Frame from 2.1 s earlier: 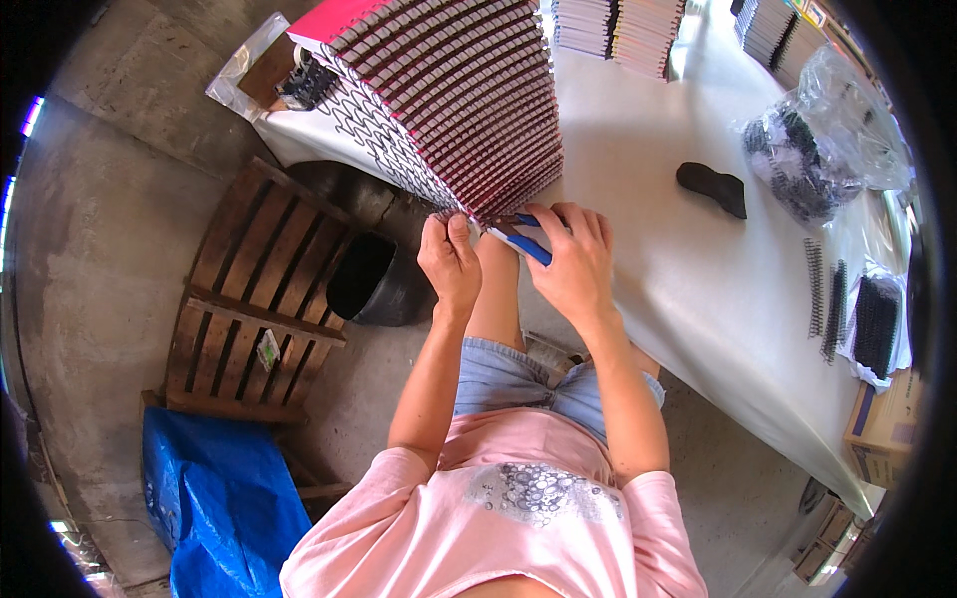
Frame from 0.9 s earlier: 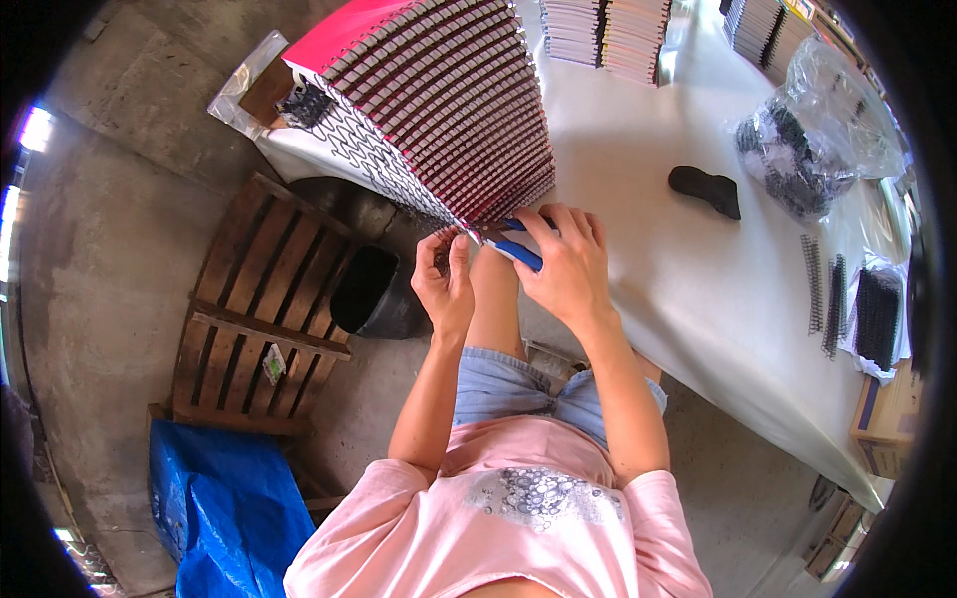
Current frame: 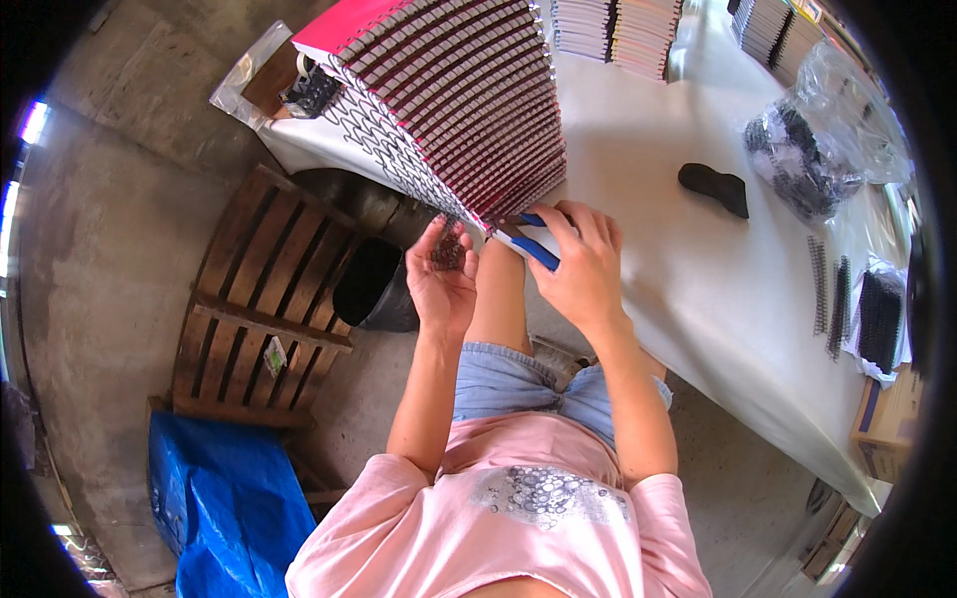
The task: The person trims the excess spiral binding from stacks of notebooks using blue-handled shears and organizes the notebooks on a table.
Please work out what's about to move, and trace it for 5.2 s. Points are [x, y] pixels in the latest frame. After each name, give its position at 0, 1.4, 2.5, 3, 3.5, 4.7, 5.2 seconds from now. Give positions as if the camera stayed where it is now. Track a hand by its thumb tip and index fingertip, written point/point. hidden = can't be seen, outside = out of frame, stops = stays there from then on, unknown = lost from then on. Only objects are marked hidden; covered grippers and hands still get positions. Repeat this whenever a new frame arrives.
blue-handled shears: [520, 235] [512, 233] [504, 218] [512, 218] [499, 213] [493, 210] [502, 198]
bunch of black spiral offcuts: [447, 253] [431, 251] [422, 247] [417, 245] [413, 243] stops
left hand: [421, 233]/[438, 219] [449, 224]/[450, 213] [444, 220]/[439, 203] [434, 217]/[429, 200] [436, 216]/[431, 195] [438, 205]/[432, 187] [434, 210]/[419, 188]
right hand: [536, 250]/[537, 214] [524, 244]/[527, 219] [521, 233]/[523, 192] [522, 233]/[526, 195] [511, 235]/[515, 186] [512, 222]/[514, 190] [519, 219]/[524, 172]

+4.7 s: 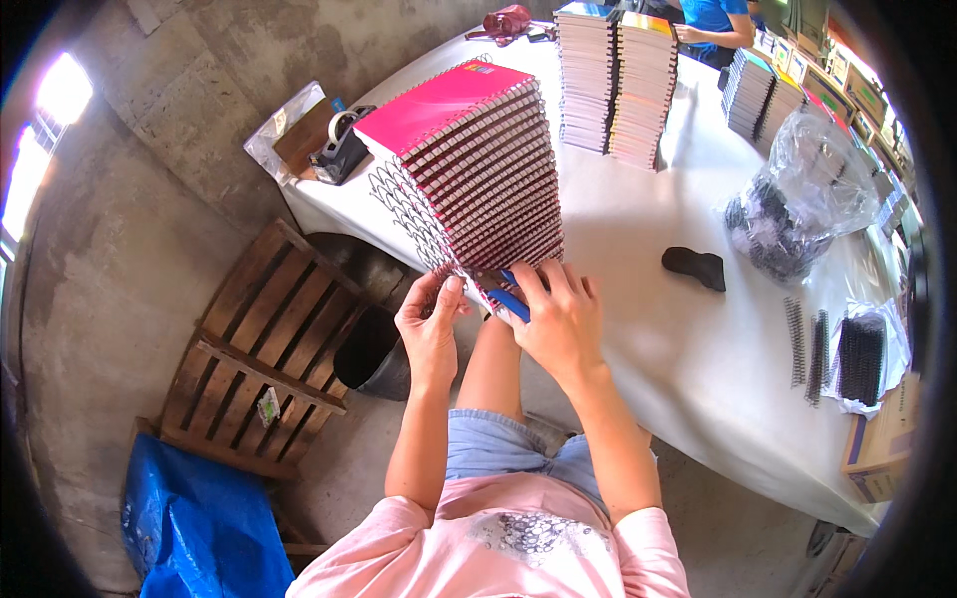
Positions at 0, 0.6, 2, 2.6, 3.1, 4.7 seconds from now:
blue-handled shears: [501, 290] [509, 280] [501, 281] [502, 272] [497, 272] [766, 411]
left hand: [455, 282]/[449, 266] [451, 286]/[439, 266] [448, 275]/[447, 261] [437, 277]/[434, 255] [444, 267]/[442, 250] [849, 137]/[831, 112]
right hand: [516, 301]/[520, 273] [522, 299]/[529, 259] [510, 299]/[513, 259] [515, 290]/[522, 240] [507, 292]/[514, 249] [756, 421]/[783, 405]

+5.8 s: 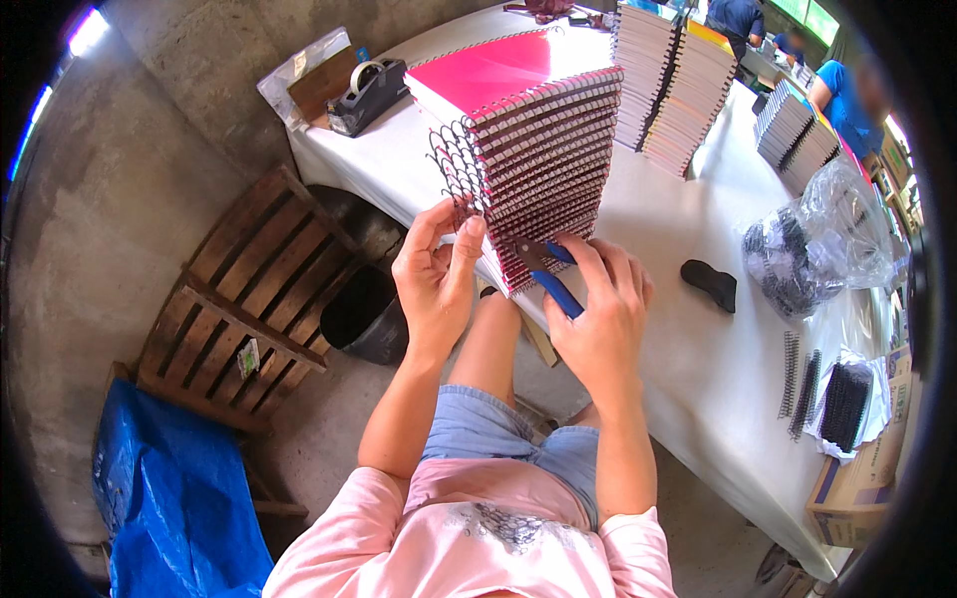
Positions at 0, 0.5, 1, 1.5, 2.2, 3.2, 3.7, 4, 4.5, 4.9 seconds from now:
blue-handled shears: [549, 269] [526, 252] [525, 258] [524, 251] [527, 242] [524, 233] [546, 226] [529, 228] [544, 213] [529, 219]
left hand: [476, 225]/[464, 202] [464, 219]/[456, 206] [464, 220]/[457, 207] [466, 226]/[461, 220] [463, 224]/[461, 208] [450, 210]/[454, 194] [461, 207]/[460, 187] [459, 211]/[460, 190] [401, 206]/[434, 185] [445, 190]/[450, 180]
right hand: [550, 292]/[566, 239] [533, 274]/[550, 230] [530, 283]/[543, 239] [526, 272]/[544, 229] [530, 266]/[549, 216] [530, 263]/[548, 206] [545, 259]/[566, 198] [534, 256]/[549, 203] [546, 244]/[567, 184] [527, 244]/[547, 193]

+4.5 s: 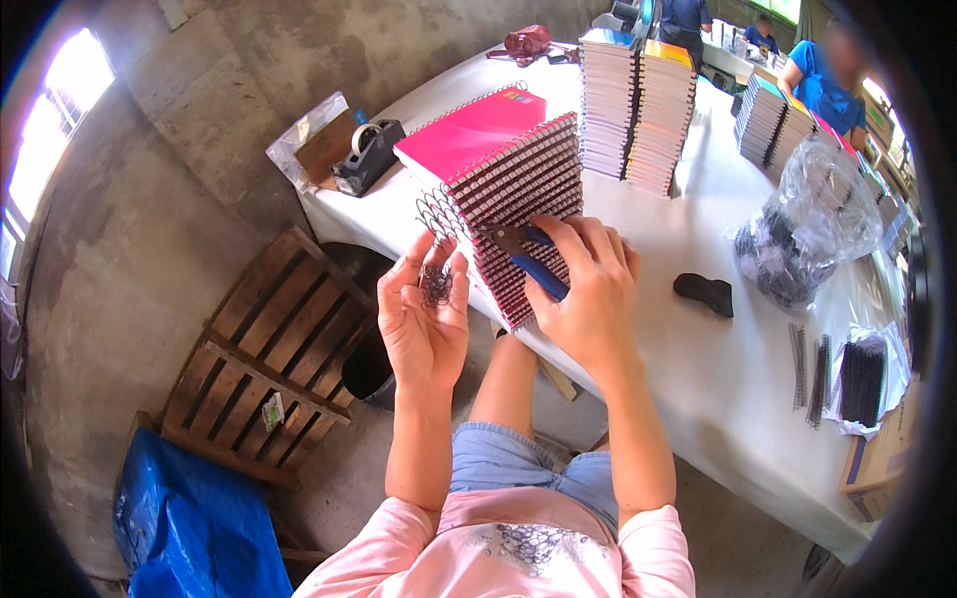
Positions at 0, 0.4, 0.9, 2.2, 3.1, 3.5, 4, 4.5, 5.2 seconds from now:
blue-handled shears: [528, 251] [516, 258] [522, 260] [522, 236] [523, 238] [512, 231] [516, 229] [515, 219] [508, 220]
bunch of black spiral offcuts: [434, 283] [424, 269] [424, 269] [413, 278] [405, 268] [405, 261] [388, 271] [401, 253] [398, 238]
left hand: [403, 258]/[430, 238] [438, 241]/[443, 232] [443, 244]/[441, 224] [372, 255]/[406, 227] [440, 232]/[417, 199] [438, 224]/[429, 201] [409, 232]/[404, 207] [441, 220]/[427, 183] [433, 208]/[431, 184]
right hand: [534, 278]/[544, 222] [517, 280]/[528, 233] [525, 284]/[533, 234] [535, 260]/[537, 206] [532, 265]/[532, 208] [518, 260]/[525, 202] [526, 256]/[528, 202] [528, 244]/[530, 187] [519, 248]/[520, 201]

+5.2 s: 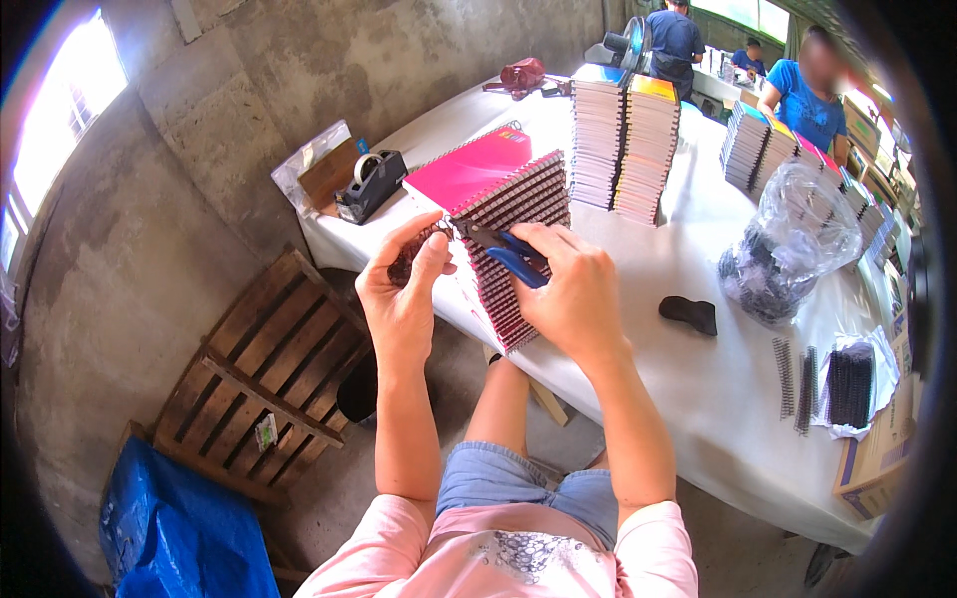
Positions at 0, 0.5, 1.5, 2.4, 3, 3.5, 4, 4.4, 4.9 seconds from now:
blue-handled shears: [504, 248] [523, 224] [716, 417] [714, 391] [578, 334] [538, 297] [497, 261] [492, 283] [510, 280]
left hand: [439, 236]/[437, 214] [443, 242]/[432, 218] [802, 207]/[795, 194] [492, 262]/[465, 177] [461, 208]/[475, 185] [425, 201]/[465, 185] [419, 204]/[464, 186] [427, 205]/[467, 189] [416, 200]/[460, 187]
right hand: [514, 273]/[515, 231] [526, 252]/[526, 196] [711, 433]/[729, 409] [701, 400]/[719, 372] [571, 355]/[576, 306] unknown

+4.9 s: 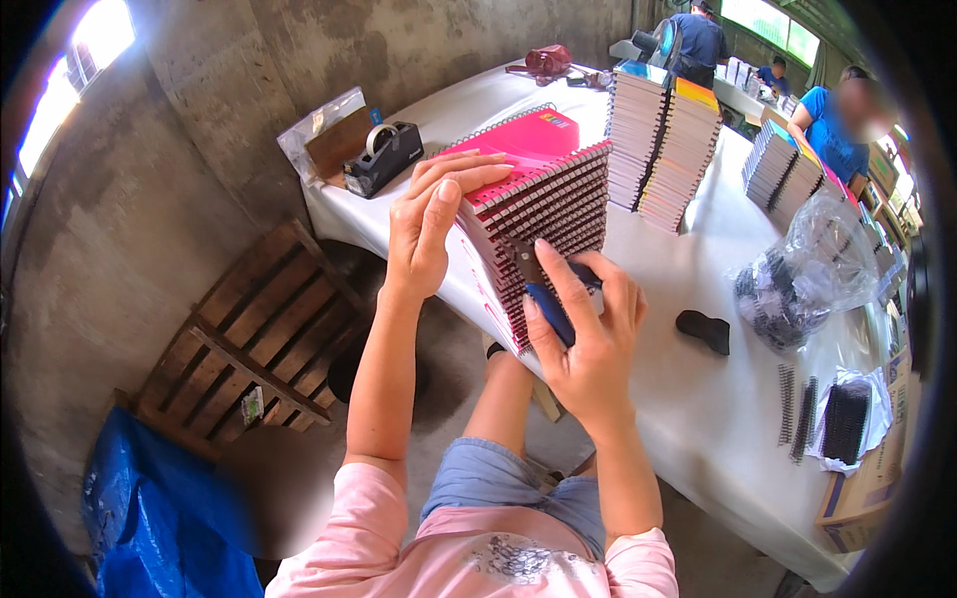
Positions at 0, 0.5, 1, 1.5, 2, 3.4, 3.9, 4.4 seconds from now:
blue-handled shears: [549, 286] [528, 291] [544, 288] [534, 306] [538, 293] [554, 310] [534, 300] [540, 300]
right hand: [535, 307]/[547, 251] [537, 299]/[525, 263] [534, 311]/[541, 261] [543, 307]/[523, 281] [530, 316]/[535, 268] [538, 327]/[550, 278] [524, 318]/[528, 276] [532, 318]/[537, 268]

